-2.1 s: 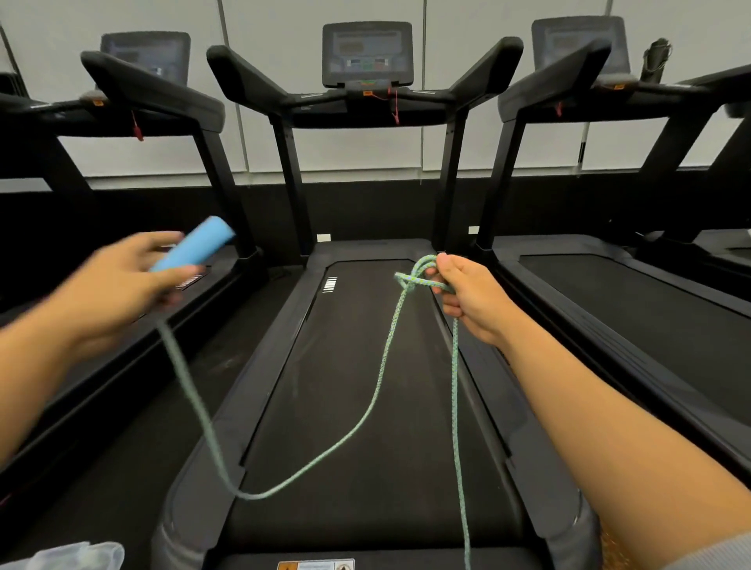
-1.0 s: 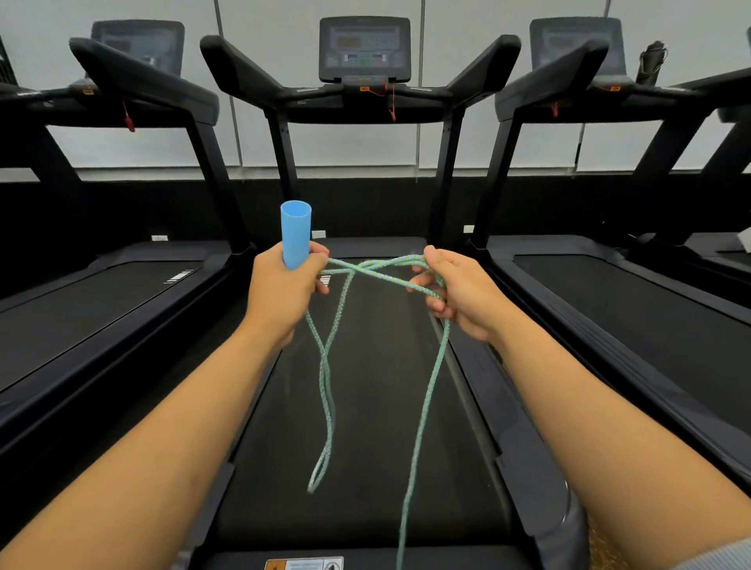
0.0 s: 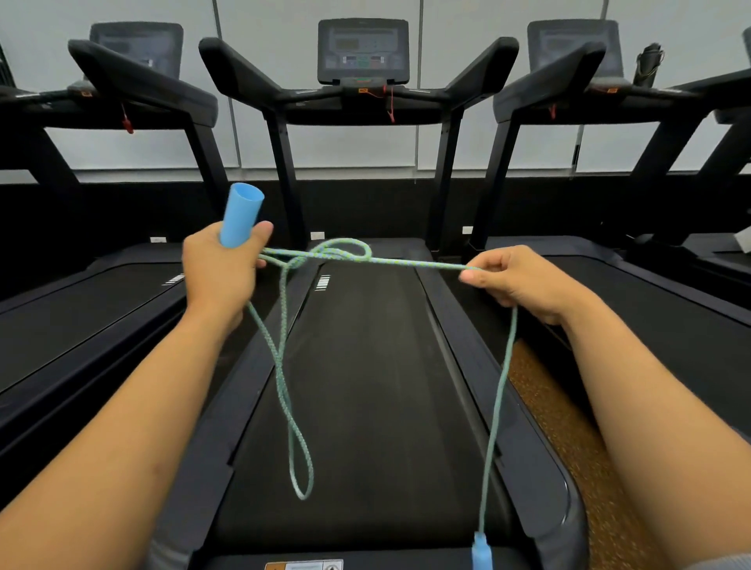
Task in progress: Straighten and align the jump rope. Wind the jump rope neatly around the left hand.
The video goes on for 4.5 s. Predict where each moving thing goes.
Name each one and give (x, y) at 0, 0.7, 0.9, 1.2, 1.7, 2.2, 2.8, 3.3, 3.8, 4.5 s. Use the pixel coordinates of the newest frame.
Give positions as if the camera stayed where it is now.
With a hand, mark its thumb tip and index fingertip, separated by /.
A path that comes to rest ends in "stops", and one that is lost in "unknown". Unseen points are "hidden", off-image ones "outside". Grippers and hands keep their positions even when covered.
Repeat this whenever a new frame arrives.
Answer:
green jump rope with blue handles: (317, 254) (345, 303) (363, 333) (362, 344) (335, 319) (355, 325) (325, 375) (365, 416) (400, 423) (462, 393)
left hand: (268, 221)/(254, 239) (353, 224)/(344, 242) (347, 212)/(344, 237) (328, 205)/(329, 233) (242, 158)/(242, 183) (246, 186)/(236, 194) (331, 246)/(335, 272) (346, 267)/(331, 272) (383, 326)/(375, 318) (316, 303)/(314, 314)
right hand: (460, 275)/(461, 284) (398, 255)/(377, 269) (372, 304)/(351, 304) (364, 369)/(326, 360) (408, 321)/(404, 341) (437, 318)/(436, 314) (390, 360)/(386, 343) (351, 311)/(345, 329) (376, 302)/(395, 318) (471, 235)/(478, 258)

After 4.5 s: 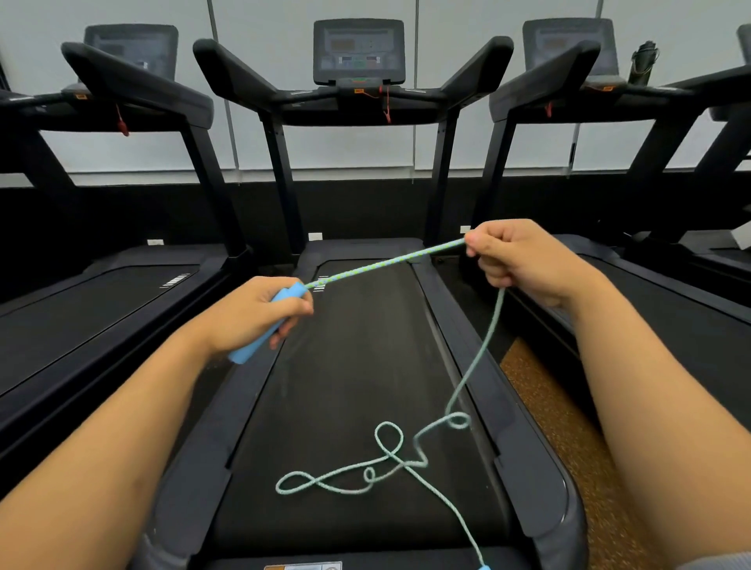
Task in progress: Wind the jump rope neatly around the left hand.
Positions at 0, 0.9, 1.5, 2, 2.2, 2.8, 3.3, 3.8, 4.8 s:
green jump rope with blue handles: (458, 394) (464, 406) (433, 422) (443, 374) (426, 348) (360, 351) (412, 340) (377, 296) (406, 334)
left hand: (310, 304)/(309, 316) (360, 261)/(396, 185) (313, 314)/(341, 266) (391, 390)/(449, 363) (414, 380)/(485, 340) (341, 307)/(368, 265) (379, 392)/(432, 365) (377, 327)/(424, 265) (381, 379)/(448, 343)
right hand: (465, 235)/(473, 258) (434, 277)/(433, 296) (365, 346)/(387, 377) (464, 213)/(471, 243) (453, 243)/(456, 268) (368, 370)/(385, 398) (438, 246)/(453, 275) (377, 335)/(386, 363) (469, 205)/(468, 231)

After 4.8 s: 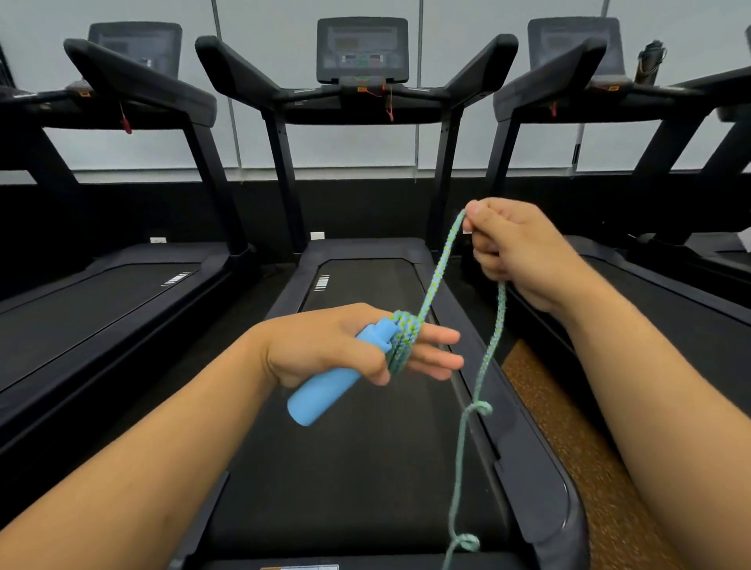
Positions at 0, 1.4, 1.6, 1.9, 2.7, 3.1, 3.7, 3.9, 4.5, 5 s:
green jump rope with blue handles: (405, 335) (377, 301) (340, 271) (306, 271) (374, 306) (323, 282) (382, 331) (373, 300) (302, 290) (398, 340)
left hand: (378, 381)/(447, 345) (358, 334)/(410, 309) (334, 287)/(376, 235) (302, 279)/(330, 238) (359, 332)/(422, 300) (317, 291)/(348, 256) (357, 361)/(394, 350) (353, 328)/(393, 310) (298, 303)/(322, 269) (367, 372)/(410, 359)
right hand: (470, 203)/(469, 230) (396, 269)/(393, 288) (356, 305)/(360, 337) (351, 342)/(367, 370) (404, 282)/(408, 305) (346, 357)/(363, 391) (420, 230)/(433, 262) (383, 290)/(386, 317) (337, 379)/(354, 409) (414, 241)/(425, 273)

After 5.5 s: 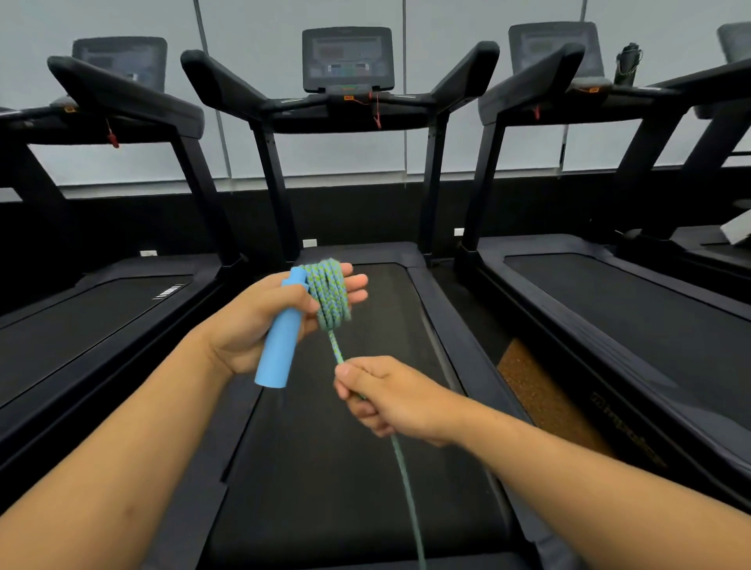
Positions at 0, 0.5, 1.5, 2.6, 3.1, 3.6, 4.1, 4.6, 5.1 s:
green jump rope with blue handles: (329, 297) (360, 334) (310, 314) (339, 292) (347, 338) (389, 335) (326, 285) (332, 309) (376, 349)
left hand: (314, 309)/(346, 276) (346, 359)/(386, 337) (305, 335)/(337, 304) (332, 306)/(362, 266) (335, 363)/(375, 340) (366, 368)/(383, 365) (329, 289)/(344, 252) (335, 326)/(358, 294) (389, 343)/(409, 341)
right hand: (338, 368)/(347, 398) (376, 265)/(387, 293) (348, 343)/(361, 368) (346, 366)/(356, 396) (371, 286)/(392, 316) (389, 302)/(403, 330) (341, 357)/(334, 375) (400, 322)/(382, 301) (404, 263)/(394, 255)

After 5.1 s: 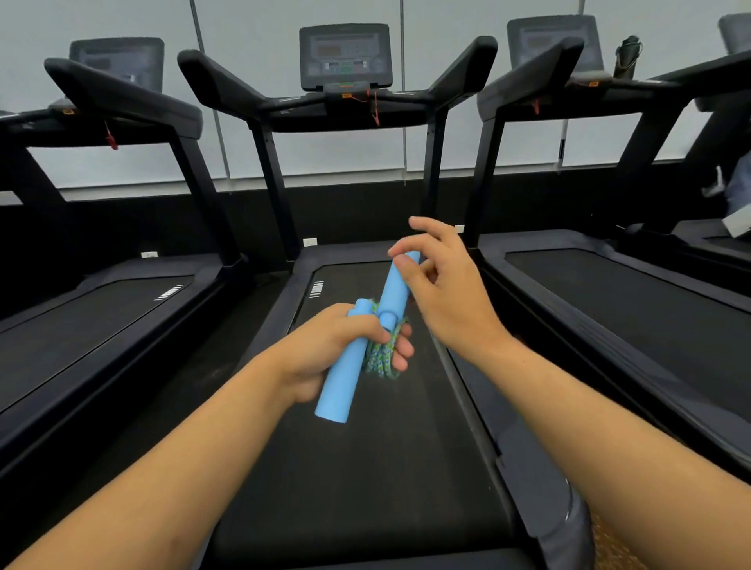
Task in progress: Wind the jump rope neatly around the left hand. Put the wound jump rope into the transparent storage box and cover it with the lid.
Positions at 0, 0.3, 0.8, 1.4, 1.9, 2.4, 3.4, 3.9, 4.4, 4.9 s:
green jump rope with blue handles: (375, 347) (363, 352) (366, 383) (358, 388) (367, 348) (363, 345) (363, 325) (366, 328) (357, 335) (304, 345)
left hand: (388, 340)/(408, 339) (377, 339)/(398, 348) (381, 381)/(402, 389) (375, 387)/(392, 395) (396, 371)/(384, 367) (386, 375)/(387, 356) (367, 328)/(371, 321) (366, 309)/(376, 305) (354, 314)/(352, 318) (284, 285)/(290, 338)
right hand: (402, 260)/(392, 252) (393, 339)/(359, 305) (389, 374)/(370, 350) (390, 381)/(361, 342) (376, 355)/(374, 326) (376, 350)/(368, 319) (370, 322)/(359, 299) (382, 292)/(367, 291) (353, 309)/(330, 312) (283, 353)/(279, 338)

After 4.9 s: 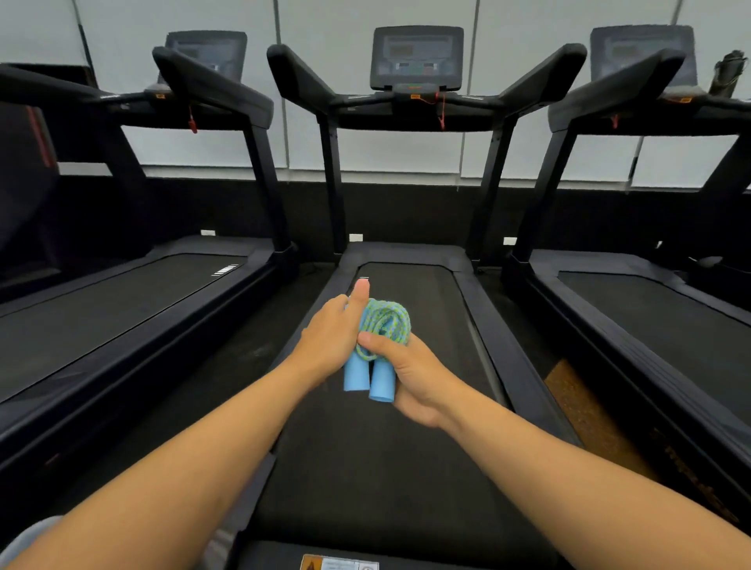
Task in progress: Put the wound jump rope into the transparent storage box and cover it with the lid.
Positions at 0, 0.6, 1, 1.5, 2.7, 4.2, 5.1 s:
green jump rope with blue handles: (379, 335) (102, 443) outside outside outside outside hidden
left hand: (369, 275)/(363, 326) (164, 445)/(157, 424) outside/(39, 562) outside outside outside outside
right hand: (358, 340)/(351, 325) (148, 439)/(147, 428) outside/(29, 567) outside outside (143, 484)/(143, 494) (124, 529)/(147, 509)

